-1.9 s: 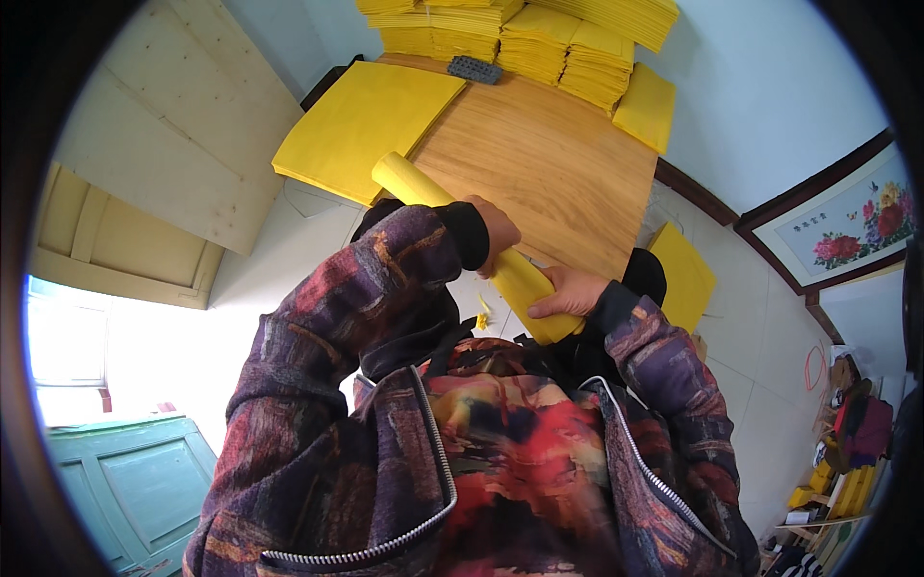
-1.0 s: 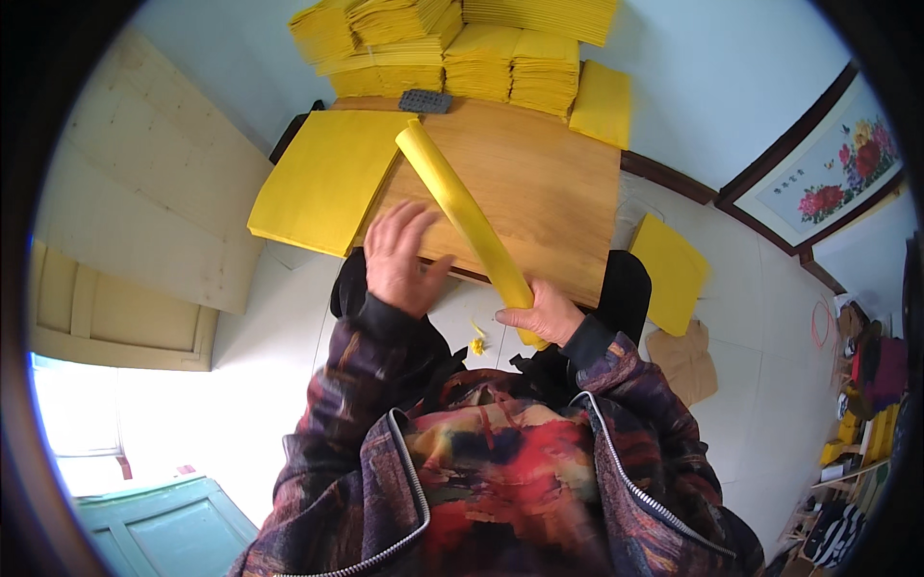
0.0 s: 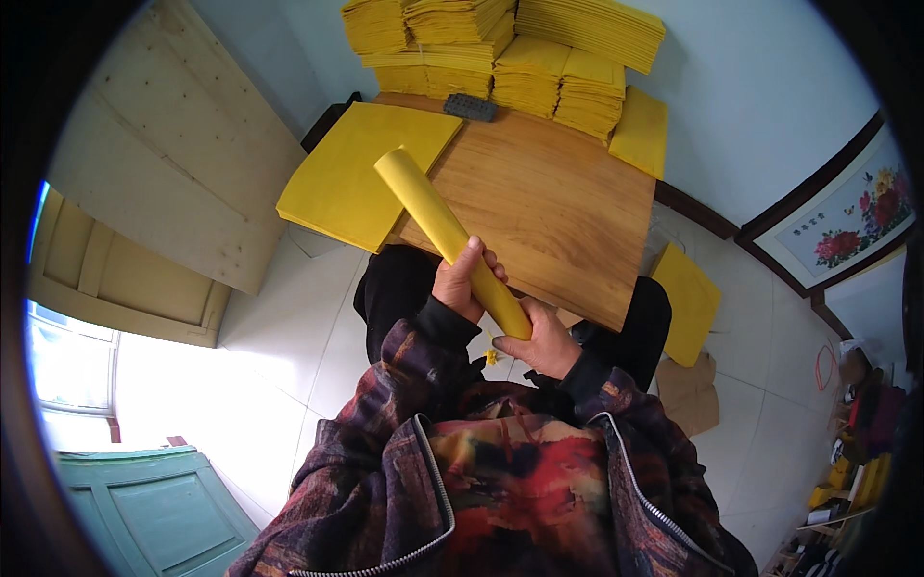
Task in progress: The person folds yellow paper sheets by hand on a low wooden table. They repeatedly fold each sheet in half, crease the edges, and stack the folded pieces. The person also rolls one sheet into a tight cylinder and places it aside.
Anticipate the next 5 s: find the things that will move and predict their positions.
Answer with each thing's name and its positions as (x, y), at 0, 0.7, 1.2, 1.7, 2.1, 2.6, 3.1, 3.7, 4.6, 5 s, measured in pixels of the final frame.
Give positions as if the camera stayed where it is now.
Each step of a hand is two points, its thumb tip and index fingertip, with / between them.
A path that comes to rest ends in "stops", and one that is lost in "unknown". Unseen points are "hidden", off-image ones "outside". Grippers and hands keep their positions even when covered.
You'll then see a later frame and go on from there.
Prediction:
thin bunch of yellow paper sheets: (455, 245) (463, 245) (461, 251) (454, 257) (453, 263) (453, 267) (456, 268) (465, 277) (472, 278) (455, 256)
left hand: (475, 241)/(482, 247) (489, 240)/(491, 246) (480, 242)/(485, 247) (471, 243)/(474, 251) (472, 244)/(477, 256) (473, 249)/(476, 255) (468, 250)/(473, 255) (468, 249)/(471, 252) (480, 259)/(488, 265) (477, 253)/(483, 259)
right hand: (494, 342)/(504, 318) (502, 350)/(512, 329) (504, 353)/(511, 341) (500, 363)/(504, 351) (505, 350)/(516, 333) (505, 362)/(516, 342) (505, 364)/(511, 349) (508, 359)/(511, 330) (523, 339)/(522, 336) (507, 361)/(512, 321)

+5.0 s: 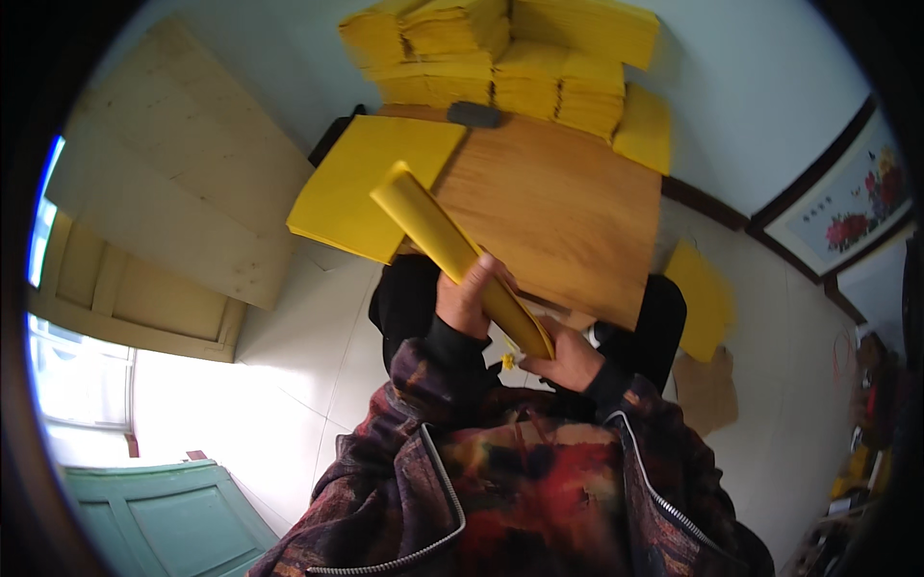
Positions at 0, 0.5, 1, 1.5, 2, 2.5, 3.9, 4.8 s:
thin bunch of yellow paper sheets: (465, 264) (468, 277) (464, 274) (475, 282) (475, 288) (480, 291) (541, 225) (555, 217)
left hand: (486, 260)/(493, 266) (475, 263)/(482, 260) (478, 253)/(483, 259) (483, 259)/(487, 261) (474, 258)/(480, 262) (486, 264)/(492, 271) (525, 305)/(522, 299) (509, 319)/(511, 274)
right hand: (521, 365)/(525, 325) (520, 373)/(525, 353) (525, 364)/(529, 341) (533, 365)/(533, 350) (530, 365)/(526, 339) (527, 336)/(531, 322) (600, 176)/(599, 175) (605, 152)/(605, 140)

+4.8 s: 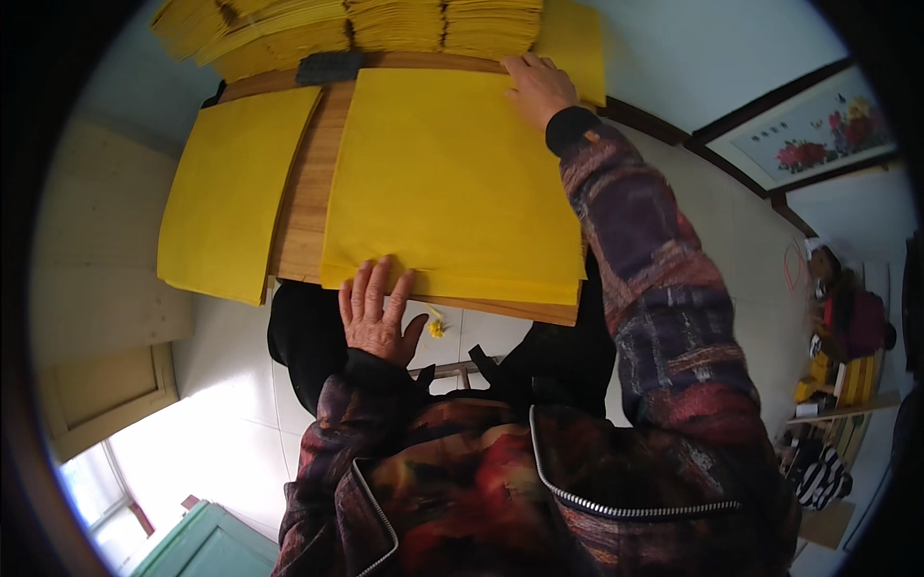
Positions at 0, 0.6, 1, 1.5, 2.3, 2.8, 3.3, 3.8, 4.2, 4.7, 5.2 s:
thin bunch of yellow paper sheets: (453, 182) (458, 180) (452, 177) (455, 180) (452, 179) (456, 197) (459, 199) (459, 199) (460, 180) stops
left hand: (419, 319)/(409, 272) (337, 227)/(319, 195) (335, 198)/(324, 179) (342, 220)/(325, 191) (390, 294)/(393, 247) (363, 295)/(375, 255) (352, 285)/(369, 256) (333, 275)/(343, 258) (333, 248)/(335, 235) (329, 234)/(316, 188) (331, 221)/(320, 184)
right hand: (515, 82)/(514, 66) (565, 231)/(578, 209) (562, 227)/(575, 202) (563, 230)/(579, 203) (545, 252)/(543, 238) (535, 285)/(548, 254) (534, 277)/(548, 240) (549, 336)/(549, 263) (562, 285)/(562, 254) (572, 258)/(571, 250) (571, 231)/(577, 238)

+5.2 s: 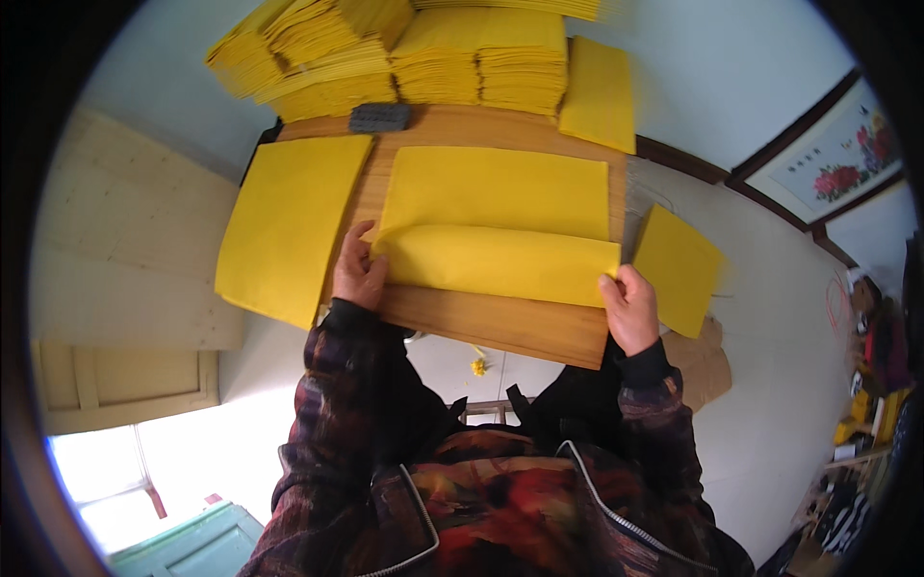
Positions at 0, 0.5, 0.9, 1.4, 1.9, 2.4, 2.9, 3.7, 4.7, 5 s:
left hand: (381, 260)/(372, 225) (378, 262)/(379, 233) (378, 260)/(379, 229) (383, 260)/(386, 232) (384, 259)/(389, 238) (377, 258)/(380, 238) (380, 257)/(383, 237) (389, 255)/(392, 234) (490, 300)/(477, 246) (474, 297)/(462, 247)
right hand: (602, 277)/(608, 284) (601, 274)/(614, 256) (605, 275)/(616, 247) (612, 274)/(609, 254) (611, 271)/(605, 259) (603, 269)/(601, 262) (606, 268)/(602, 261) (604, 269)/(606, 257) (596, 262)/(604, 252) (532, 276)/(540, 253)

